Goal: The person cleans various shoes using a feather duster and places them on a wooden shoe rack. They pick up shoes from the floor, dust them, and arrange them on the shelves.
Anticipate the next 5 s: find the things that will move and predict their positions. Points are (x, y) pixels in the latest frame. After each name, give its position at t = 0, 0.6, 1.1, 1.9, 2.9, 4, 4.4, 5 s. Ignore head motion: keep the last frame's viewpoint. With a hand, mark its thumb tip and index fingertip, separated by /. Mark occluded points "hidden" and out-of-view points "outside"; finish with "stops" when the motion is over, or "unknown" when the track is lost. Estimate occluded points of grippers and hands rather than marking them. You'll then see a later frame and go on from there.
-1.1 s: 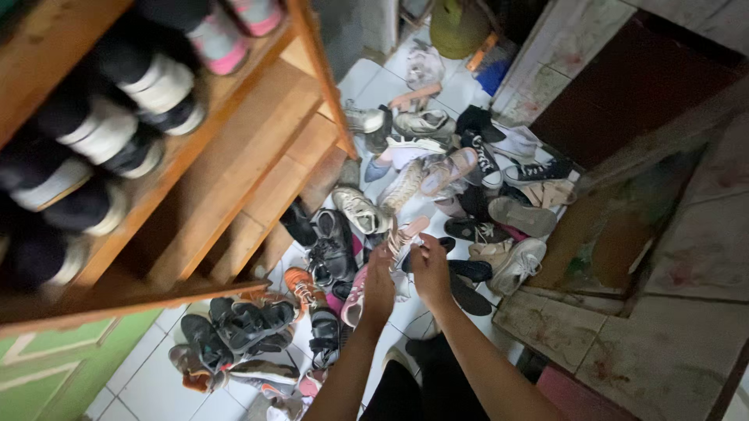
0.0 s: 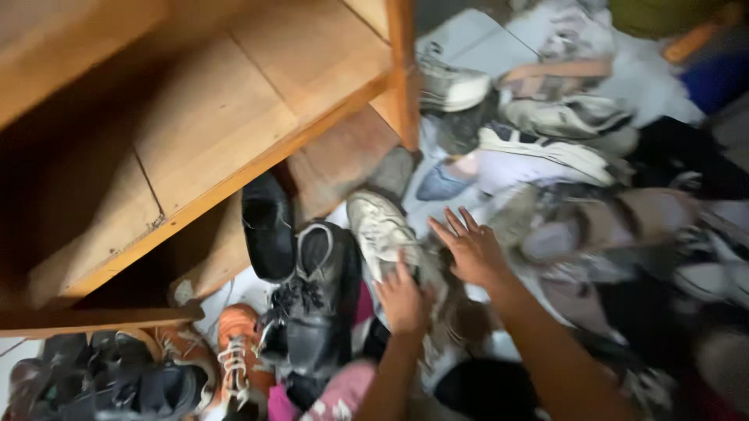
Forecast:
white lace-up sneaker: (513, 215) (461, 221) (420, 269) (491, 247) (413, 211) (238, 345) (233, 358) (268, 309)
white lace-up sneaker: hidden hidden hidden hidden hidden outside outside (311, 336)
beige strap sandal: (609, 225) (609, 225) (609, 225) (555, 289) (536, 285) stops
left hand: (431, 283)/(396, 248) (437, 276)/(406, 253) (390, 263)/(397, 246) (458, 265)/(441, 248) (393, 262)/(401, 236) (266, 347)/(256, 327) (275, 354)/(254, 338) (275, 295)/(287, 297)
right hand: (457, 262)/(431, 218) (459, 231)/(480, 201) (466, 235)/(476, 202) (529, 246)/(534, 239) (390, 244)/(420, 194) (316, 361)/(305, 345) (393, 415)/(384, 410) (343, 271)/(335, 258)

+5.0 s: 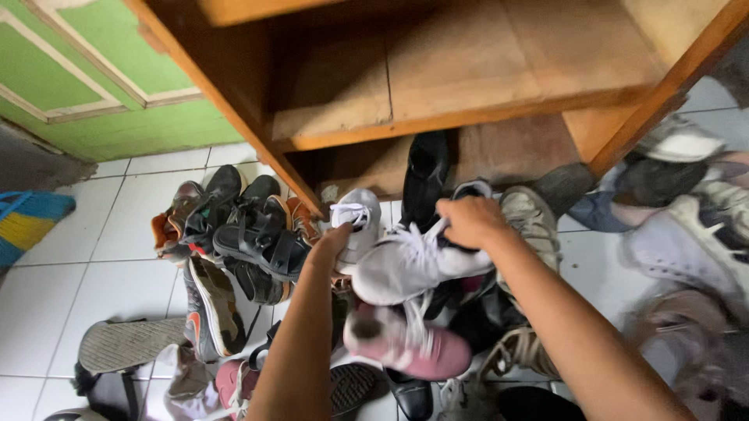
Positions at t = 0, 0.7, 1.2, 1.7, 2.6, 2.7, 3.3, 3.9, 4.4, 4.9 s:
white lace-up sneaker: (355, 227) (401, 267) hidden hidden hidden hidden hidden hidden hidden hidden
white lace-up sneaker: (419, 260) (522, 251) hidden hidden hidden hidden hidden hidden hidden hidden
left hand: (352, 225)/(355, 234) (372, 287)/(403, 291) (290, 208)/(356, 215) unknown
right hand: (447, 231)/(445, 217) (522, 304)/(532, 297) (659, 250)/(684, 210) unknown

